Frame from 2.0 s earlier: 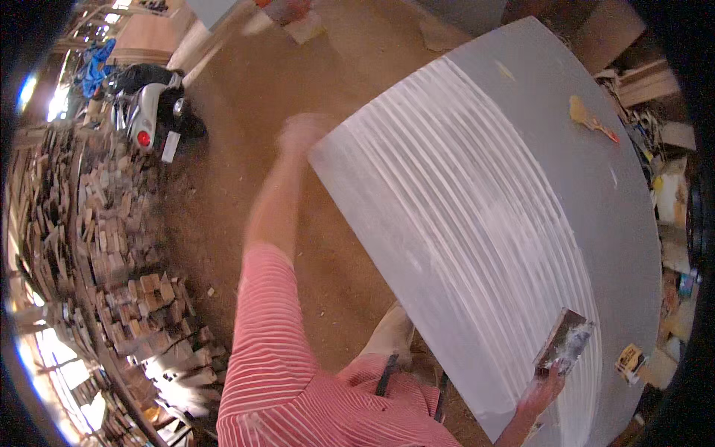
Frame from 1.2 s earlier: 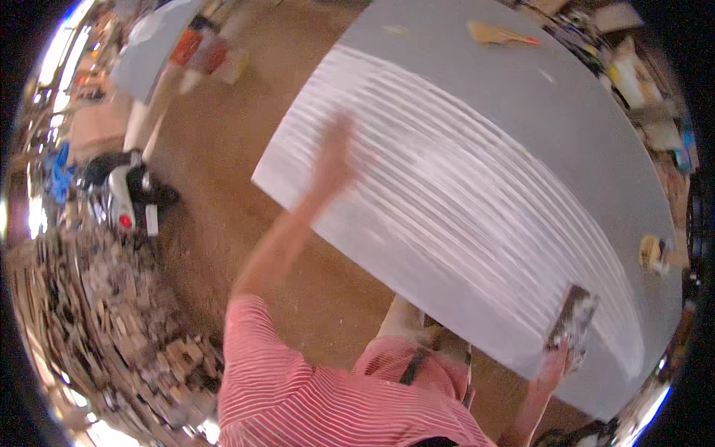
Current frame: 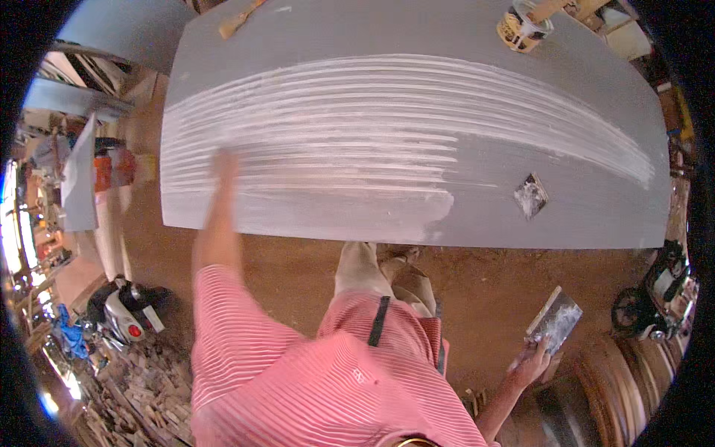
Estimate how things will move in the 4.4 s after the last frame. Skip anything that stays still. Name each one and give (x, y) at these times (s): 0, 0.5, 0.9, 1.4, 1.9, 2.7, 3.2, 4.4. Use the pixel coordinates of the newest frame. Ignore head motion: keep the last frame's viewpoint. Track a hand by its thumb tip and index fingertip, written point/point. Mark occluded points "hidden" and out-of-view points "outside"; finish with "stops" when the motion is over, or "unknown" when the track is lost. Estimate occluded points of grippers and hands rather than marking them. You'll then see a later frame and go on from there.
large metal scraper with wooden grip: (554, 321) (585, 263) (566, 294) (581, 303) (592, 147) (636, 223) (627, 235) (630, 205)
left hand: (296, 148)/(288, 119) (492, 237)/(496, 211) (283, 212)/(264, 197) (324, 170)/(304, 157) (515, 162)/(514, 143) (543, 116)/(536, 94) (454, 83)/(433, 66) (405, 123)/(379, 112)
right hand: (540, 334)/(540, 332) (580, 289)/(580, 281) (560, 309)/(559, 307) (577, 320)/(575, 314) (599, 183)/(594, 176) (633, 240)/(627, 240) (627, 249)/(623, 246) (633, 223)/(630, 218)

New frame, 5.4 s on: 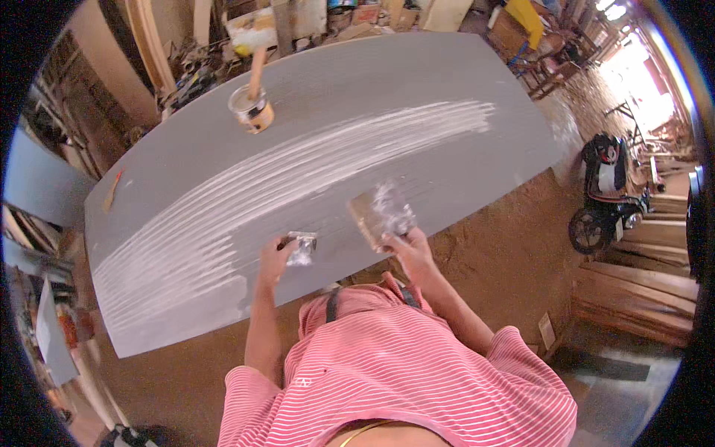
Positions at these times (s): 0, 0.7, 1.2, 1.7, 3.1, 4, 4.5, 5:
large metal scraper with wooden grip: (382, 215) (412, 245) (415, 227) (471, 168) (528, 160) (248, 349) (268, 415) (261, 430)
small metal scraper: (301, 248) (450, 274) (448, 254) (477, 196) (518, 191) (260, 352) (267, 404) (268, 420)
left hand: (297, 247)/(293, 242) (408, 265)/(410, 260) (426, 245)/(426, 242) (274, 251)/(254, 245) (444, 208)/(434, 186) (266, 354)/(264, 349) (267, 411)/(264, 406) (256, 423)/(261, 422)
right hand: (388, 233)/(385, 226) (449, 263)/(431, 260) (444, 239)/(435, 230) (480, 186)/(478, 177) (525, 181)/(525, 172) (277, 268)/(279, 263) (152, 264)/(151, 258) (125, 175)/(116, 171)

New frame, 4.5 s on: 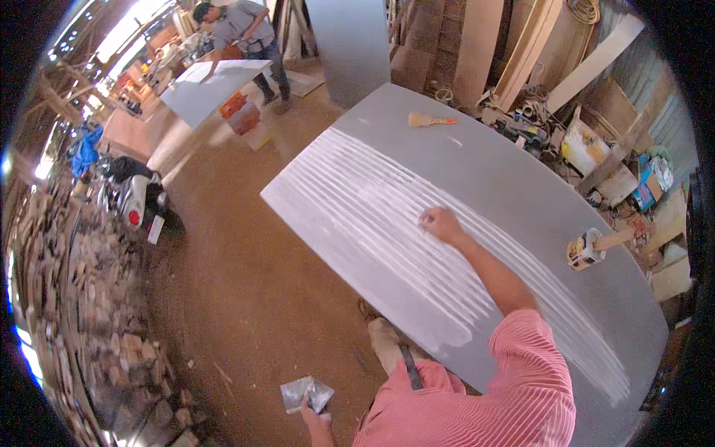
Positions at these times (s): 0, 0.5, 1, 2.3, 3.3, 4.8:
large metal scraper with wooden grip: (298, 394) (265, 381) (255, 391) (342, 421) (318, 342) (477, 304)
small metal scraper: (320, 397) (286, 390) (274, 399) (359, 431) (334, 361) (472, 339)
paintbrush with red-tipped wooden handle: (429, 121) (435, 123) (416, 148) (548, 332) (561, 365) (579, 426)
left hand: (305, 394)/(306, 387) (272, 375)/(273, 376) (263, 392)/(265, 395) (350, 425)/(348, 424) (334, 351)/(326, 342) (479, 324)/(469, 313)
right hand: (424, 225)/(426, 218) (460, 131)/(457, 117) (445, 162)/(447, 156) (513, 351)/(511, 353) (559, 365)/(555, 361) (572, 417)/(569, 414)

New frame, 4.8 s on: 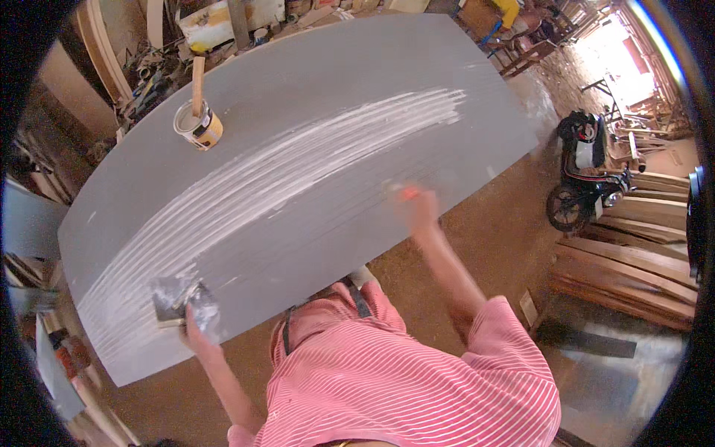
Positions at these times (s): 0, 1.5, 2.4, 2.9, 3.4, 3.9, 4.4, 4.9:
large metal scraper with wooden grip: (172, 301) (254, 205) (354, 181) (368, 177) (372, 171) (358, 205) (345, 209) (364, 191)
small metal scraper: (204, 310) (284, 213) (380, 197) (394, 192) (397, 188) (383, 219) (372, 223) (392, 208)
paintbrush with red-tipped wooden handle: (403, 193) (351, 222) (519, 126) (477, 135) (487, 116) (494, 144) (429, 188) (431, 187)
left hand: (186, 307)/(184, 303) (276, 215)/(273, 218) (375, 191)/(363, 193) (389, 185)/(375, 188) (393, 181)/(380, 181) (374, 213)/(363, 213) (365, 221)/(353, 219) (384, 207)/(379, 213)
right hand: (391, 193)/(384, 194) (377, 191)/(368, 199) (509, 121)/(502, 122) (475, 142)/(472, 140) (472, 122)/(470, 124) (490, 138)/(481, 139) (429, 181)/(425, 176) (434, 184)/(432, 180)

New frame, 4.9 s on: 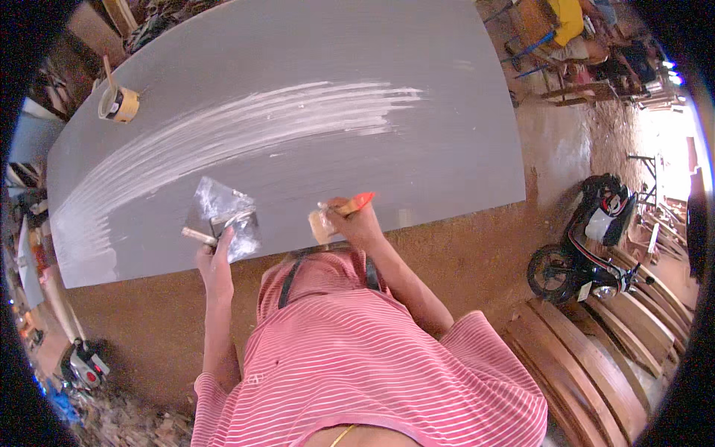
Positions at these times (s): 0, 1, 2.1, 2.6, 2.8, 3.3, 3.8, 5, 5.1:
large metal scraper with wooden grip: (216, 210) (238, 197) (235, 198) (223, 215) (213, 238) (210, 258) (199, 274) (210, 301) (213, 298)
small metal scraper: (242, 235) (264, 222) (263, 222) (254, 237) (246, 257) (245, 270) (233, 284) (241, 306) (243, 303)
paintbrush with red-tipped wooden handle: (338, 216) (331, 179) (484, 125) (460, 107) (422, 96) (409, 74) (333, 80) (463, 58) (462, 57)
left hand: (227, 233)/(228, 235) (250, 218)/(247, 214) (247, 219)/(242, 213) (238, 232)/(240, 231) (231, 252)/(230, 252) (233, 267)/(226, 264) (219, 287)/(218, 286) (230, 306)/(224, 302) (228, 302)/(223, 298)
right hand: (344, 213)/(346, 207) (338, 180)/(340, 181) (465, 118)/(463, 120) (459, 101)/(453, 103) (440, 94)/(422, 91) (414, 73)/(401, 70) (329, 85)/(325, 89) (448, 54)/(446, 54) (454, 54)/(448, 53)

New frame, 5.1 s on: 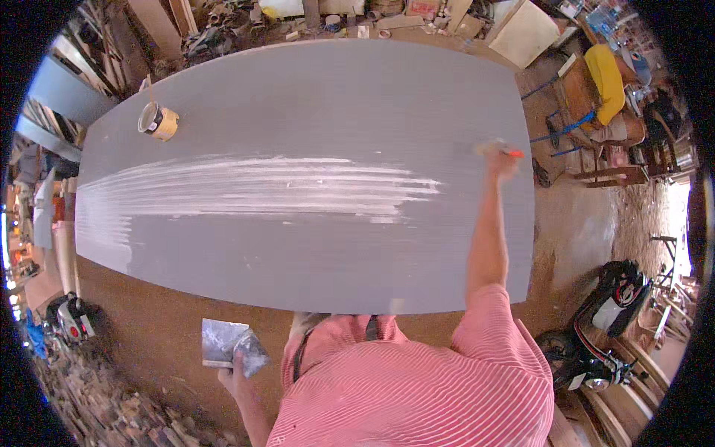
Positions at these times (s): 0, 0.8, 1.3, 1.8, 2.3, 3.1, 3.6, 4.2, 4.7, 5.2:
large metal scraper with wooden grip: (223, 343) (234, 321) (213, 307) (203, 280) (221, 269) (176, 280) (295, 301) (303, 333) (296, 325) (290, 324)
small metal scraper: (250, 353) (256, 332) (233, 318) (220, 290) (237, 287) (206, 297) (317, 328) (326, 355) (322, 346) (319, 342)
paintbrush with red-tipped wooden handle: (497, 151) (393, 147) (331, 156) (269, 134) (497, 180) (499, 222) (536, 223) (499, 232) (506, 288) (463, 298)
left hand: (237, 350)/(233, 344) (247, 335)/(245, 332) (227, 321)/(229, 325) (213, 290)/(215, 289) (225, 280)/(227, 277) (190, 293)/(193, 286) (306, 321)/(302, 311) (315, 349)/(313, 350) (309, 343)/(306, 337) (308, 341)/(301, 329)
right hand: (490, 147)/(485, 145) (387, 148)/(385, 148) (326, 153)/(324, 150) (268, 136)/(272, 140) (479, 176)/(485, 179) (509, 219)/(497, 219) (526, 219)/(524, 224) (491, 228)/(485, 234) (511, 282)/(501, 277) (491, 296)/(484, 289)

